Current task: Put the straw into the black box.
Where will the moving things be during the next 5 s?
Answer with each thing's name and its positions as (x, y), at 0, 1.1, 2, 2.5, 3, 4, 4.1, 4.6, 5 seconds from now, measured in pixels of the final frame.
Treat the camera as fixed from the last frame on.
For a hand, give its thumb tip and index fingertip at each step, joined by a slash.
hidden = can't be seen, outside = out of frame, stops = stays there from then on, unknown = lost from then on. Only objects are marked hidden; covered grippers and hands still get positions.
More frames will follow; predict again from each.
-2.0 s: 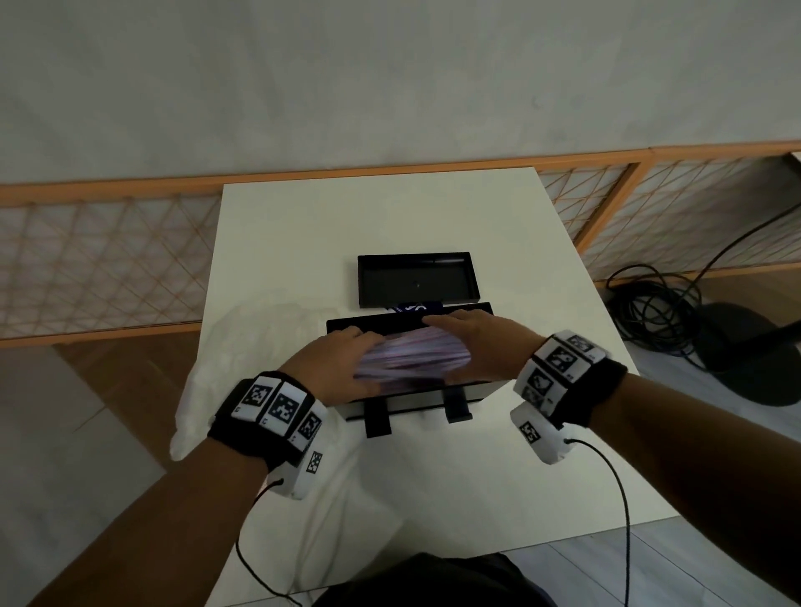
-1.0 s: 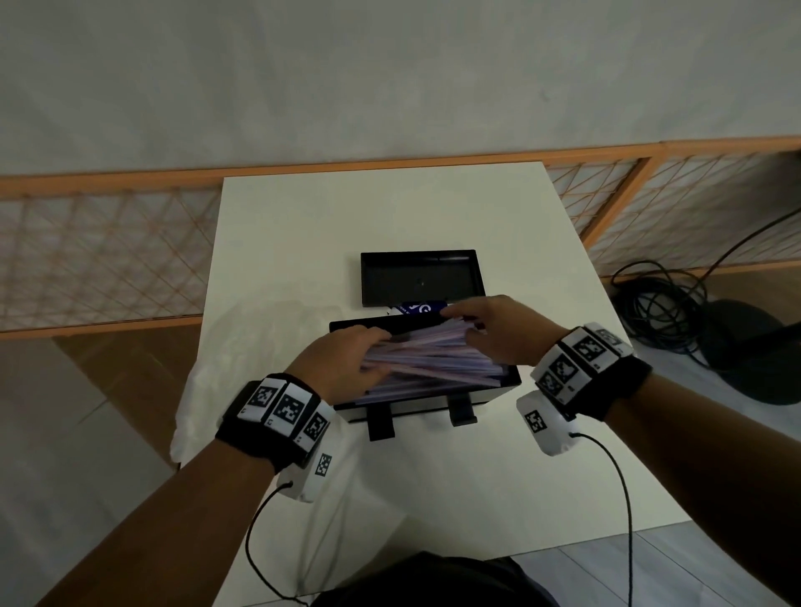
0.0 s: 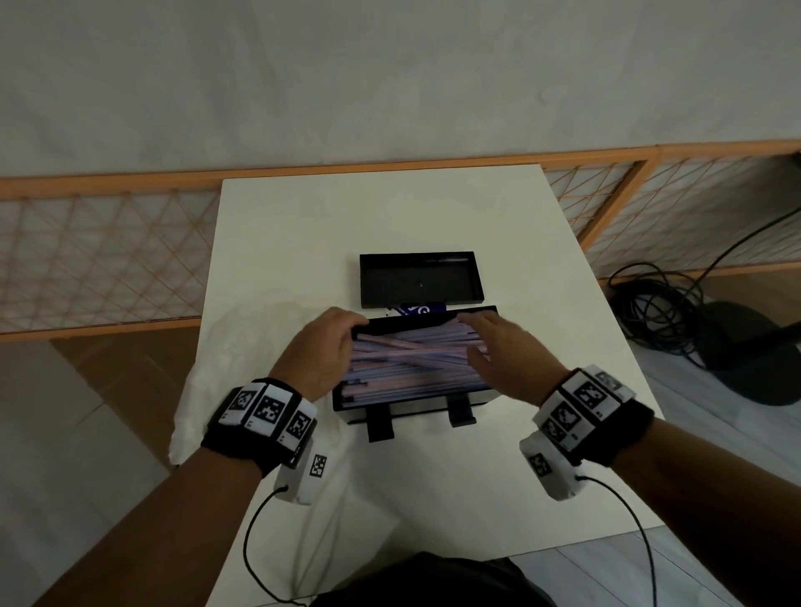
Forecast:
left hand: (346, 329)/(364, 317) (384, 366)/(385, 328) (386, 383)/(383, 345) (379, 378)/(368, 336) (376, 342)/(356, 291) (381, 380)/(382, 343) (381, 376)/(368, 358) (375, 381)/(372, 365) (371, 370)/(372, 365)
right hand: (469, 346)/(457, 312) (447, 343)/(437, 335) (441, 351)/(437, 326) (458, 342)/(436, 319) (480, 314)/(471, 294) (436, 363)/(433, 330) (447, 363)/(451, 345) (450, 362)/(430, 327) (446, 355)/(435, 336)

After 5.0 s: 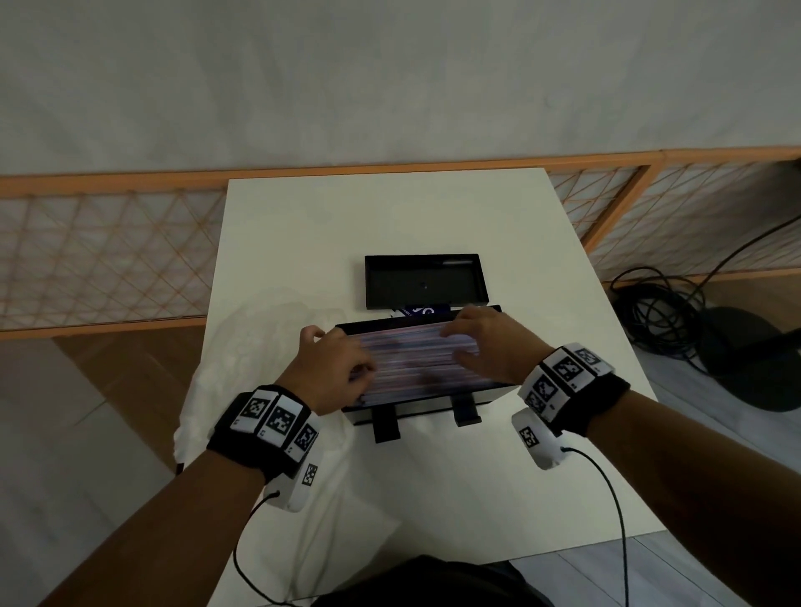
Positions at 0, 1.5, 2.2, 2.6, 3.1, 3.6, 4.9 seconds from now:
left hand: (378, 371)/(378, 366) (374, 366)/(382, 346) (377, 378)/(384, 346) (364, 357)/(372, 355) (389, 380)/(389, 350) (388, 372)/(406, 356) (390, 365)/(395, 355)
right hand: (452, 357)/(441, 338) (479, 336)/(478, 347) (456, 358)/(446, 328) (447, 370)/(431, 347) (448, 377)/(425, 326) (457, 359)/(434, 339) (470, 349)/(447, 336)

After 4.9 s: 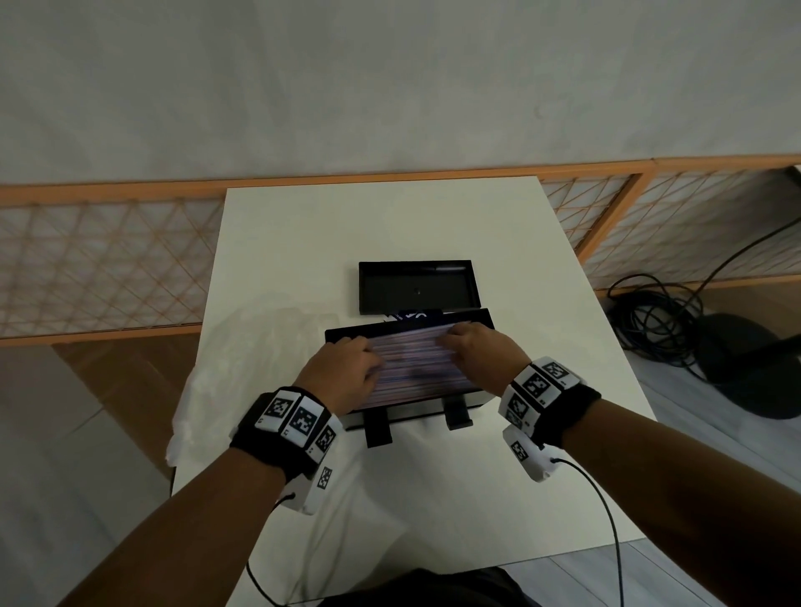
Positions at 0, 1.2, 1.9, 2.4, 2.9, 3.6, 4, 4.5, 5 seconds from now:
left hand: (379, 368)/(385, 358) (331, 333)/(324, 326) (364, 383)/(372, 378) (385, 397)/(384, 343) (376, 388)/(377, 345) (378, 391)/(380, 342) (388, 391)/(387, 331) (378, 366)/(383, 340) (377, 394)/(384, 340)
right hand: (459, 352)/(437, 340) (501, 330)/(509, 315) (477, 337)/(481, 348) (438, 389)/(431, 343) (426, 381)/(428, 346) (433, 391)/(426, 355) (437, 374)/(423, 326) (435, 377)/(417, 329) (446, 383)/(425, 334)

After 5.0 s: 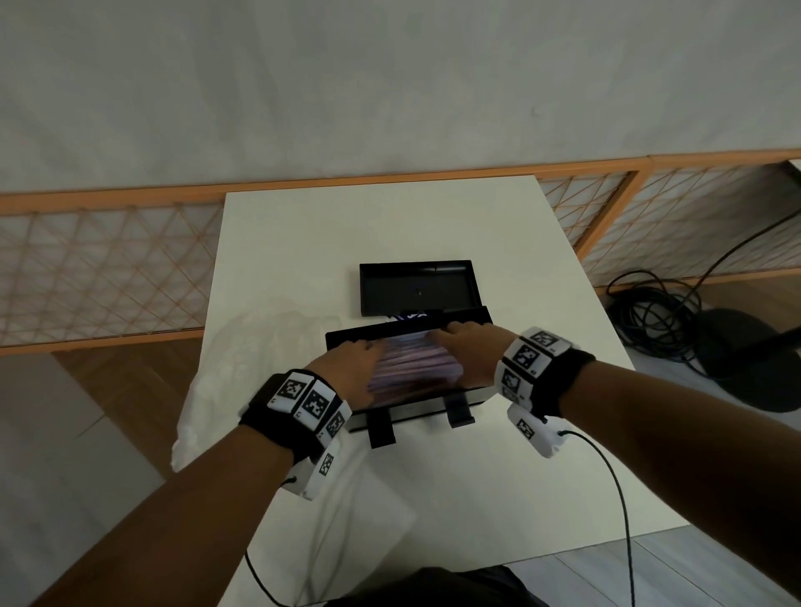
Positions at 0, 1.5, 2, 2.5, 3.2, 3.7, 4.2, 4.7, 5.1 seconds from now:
bundle of striped straws: (412, 364) (408, 365) (414, 364) (416, 362) (408, 365) (401, 364) (406, 344) (407, 365) (411, 360)
left hand: (382, 395)/(387, 341) (343, 358)/(364, 362) (356, 381)/(375, 364) (380, 395)/(378, 382) (335, 347)/(336, 335) (330, 345)/(327, 328) (329, 346)/(326, 326) (366, 379)/(379, 357) (383, 391)/(387, 351)
right hand: (450, 383)/(428, 334) (454, 329)/(462, 340) (468, 330)/(475, 338) (468, 359)/(461, 366) (467, 345)/(467, 350) (458, 350)/(452, 325) (369, 396)/(356, 387) (443, 367)/(424, 333) (452, 376)/(433, 332)

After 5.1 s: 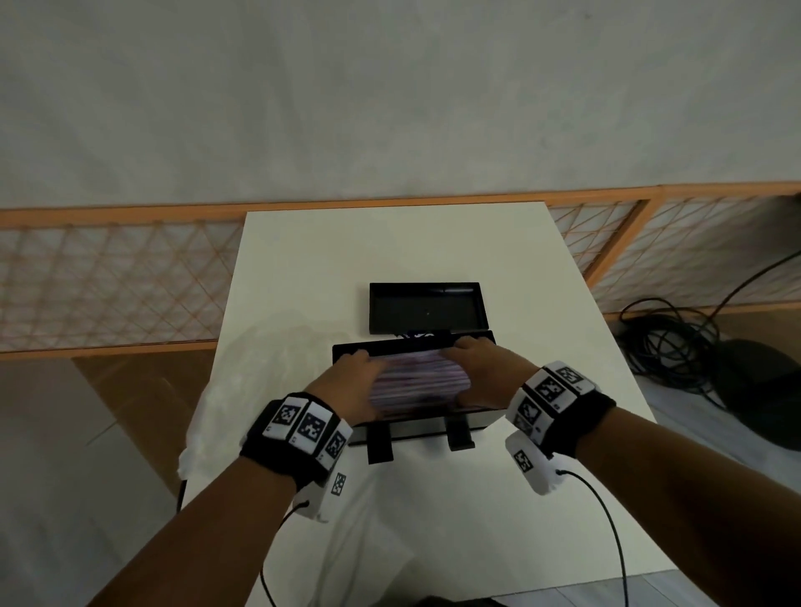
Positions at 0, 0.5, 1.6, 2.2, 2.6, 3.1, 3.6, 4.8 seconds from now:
bundle of striped straws: (416, 379) (416, 382) (419, 344) stops
black box: (417, 389) (417, 389) (422, 353) stops
left hand: (386, 409)/(392, 369) (385, 389)/(396, 371) (347, 325)/(347, 337) (368, 351)/(379, 349) (369, 345)/(377, 341) (378, 340)/(393, 334) (383, 345)/(394, 344) (391, 340)/(391, 330)
right hand: (455, 396)/(438, 352) (458, 396)/(454, 361) (497, 337)/(489, 338) (473, 324)/(484, 334) (479, 320)/(480, 336) (477, 323)/(480, 334) (466, 319)/(476, 329) (469, 313)/(473, 304)

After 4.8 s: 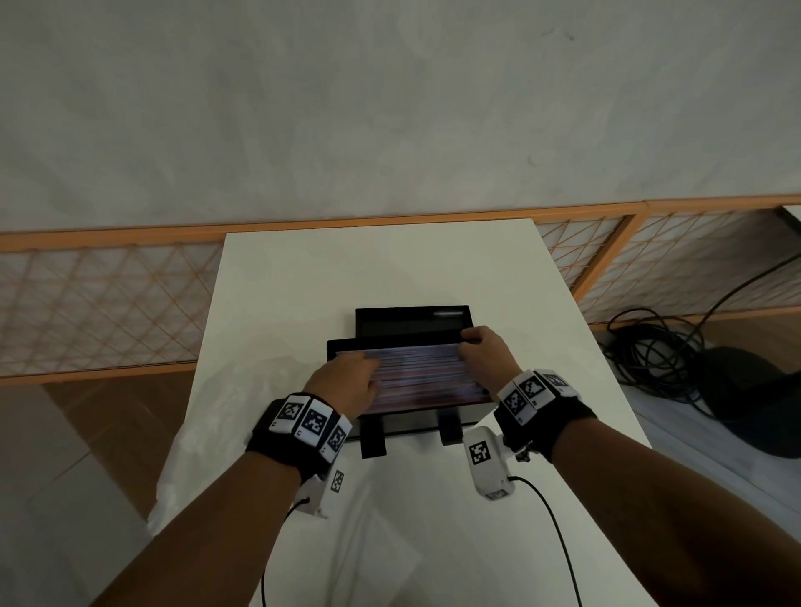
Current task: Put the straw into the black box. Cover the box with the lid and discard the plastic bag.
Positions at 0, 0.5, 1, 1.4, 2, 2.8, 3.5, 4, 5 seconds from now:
black box: (408, 386) (413, 386) (412, 384) (411, 382) (414, 385) (414, 385) (411, 403) stops
black lid: (413, 322) (413, 322) (413, 322) (416, 327) (454, 263) (407, 330) (411, 368) stops
left hand: (378, 377)/(378, 365) (371, 372)/(378, 357) (327, 368)/(329, 339) (326, 374)/(325, 344) (315, 320)/(319, 318) (266, 320)/(307, 344) (342, 380)/(338, 358) (344, 382)/(338, 358) (245, 437)/(207, 398)
right hand: (459, 346)/(463, 335) (469, 343)/(466, 335) (486, 331)/(484, 334) (476, 344)/(473, 344) (531, 290)/(529, 279) (509, 330)/(492, 310) (478, 365)/(477, 337) (482, 366)/(484, 337) (492, 394)/(511, 358)

